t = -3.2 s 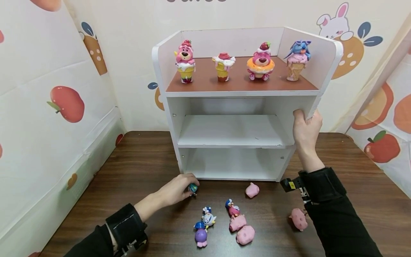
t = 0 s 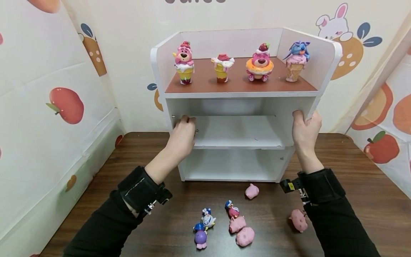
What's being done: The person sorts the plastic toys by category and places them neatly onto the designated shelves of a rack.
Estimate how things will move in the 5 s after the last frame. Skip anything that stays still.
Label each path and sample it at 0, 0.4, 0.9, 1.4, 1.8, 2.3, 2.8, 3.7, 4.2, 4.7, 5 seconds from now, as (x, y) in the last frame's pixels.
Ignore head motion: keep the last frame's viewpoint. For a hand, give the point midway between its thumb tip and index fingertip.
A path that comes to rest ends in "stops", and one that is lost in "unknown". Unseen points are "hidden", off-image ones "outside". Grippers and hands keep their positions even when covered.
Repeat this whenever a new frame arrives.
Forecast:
blue figurine with white hat: (207, 218) (207, 218) (207, 218) (207, 218) (207, 218) (207, 218) (209, 219) (212, 220) (216, 211) (214, 207) (215, 207)
left hand: (192, 129) (195, 125) (202, 132) (220, 164) (223, 190) (218, 219) (214, 229) (214, 225) (220, 213) (215, 205) (216, 205)

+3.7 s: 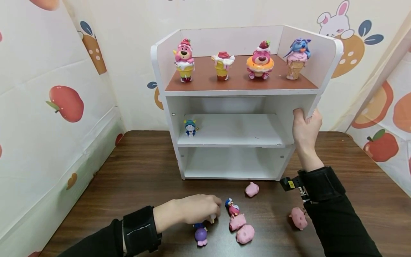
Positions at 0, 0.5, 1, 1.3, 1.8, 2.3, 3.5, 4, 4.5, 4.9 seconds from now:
blue figurine with white hat: (213, 218) (216, 209) (214, 205) (215, 205) (215, 206) (216, 204) (219, 155) (218, 135) (219, 129) (219, 127)
left hand: (214, 223) (220, 211) (215, 203) (216, 203) (219, 208) (219, 205) (221, 154) (220, 133) (220, 126) (221, 125)

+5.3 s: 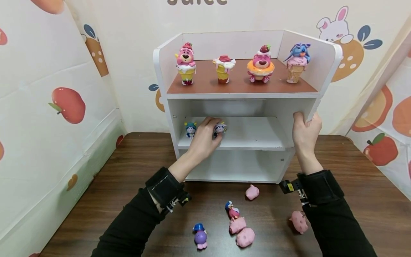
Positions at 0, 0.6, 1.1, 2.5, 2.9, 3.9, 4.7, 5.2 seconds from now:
blue figurine with purple hat: (200, 236) (200, 236) (200, 236) (201, 239) (202, 238) (208, 216) stops
left hand: (222, 126) (221, 136) (224, 181) (206, 249) (206, 247) (213, 212) (217, 220) (213, 220)

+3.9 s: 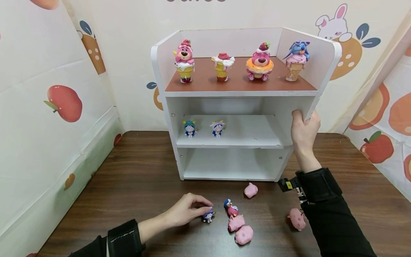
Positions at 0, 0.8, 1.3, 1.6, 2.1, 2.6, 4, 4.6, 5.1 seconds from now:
blue figurine with purple hat: (207, 215) (209, 216) (208, 216) (213, 207) (227, 179) (238, 154) (247, 127) stops
left hand: (212, 210) (216, 218) (212, 219) (217, 209) (232, 180) (242, 154) (252, 125) (249, 124) (241, 126)

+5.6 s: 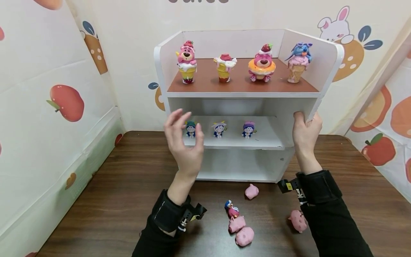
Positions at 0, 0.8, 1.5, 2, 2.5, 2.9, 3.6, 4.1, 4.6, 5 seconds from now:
left hand: (194, 119) (174, 117) stops
right hand: (299, 106) (300, 106) (299, 103) (304, 112) (295, 132) (251, 169) (232, 211) (232, 220) (232, 216) (231, 206)

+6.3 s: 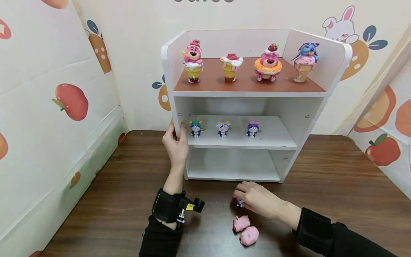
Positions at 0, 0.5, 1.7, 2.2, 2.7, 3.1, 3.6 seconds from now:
blue figurine with pink hat: (240, 201) (248, 198) (278, 138) (279, 132) (280, 132) (279, 131) (284, 129)
right hand: (241, 203) (248, 197) (279, 140) (282, 129) (283, 128) (280, 128) (278, 142)

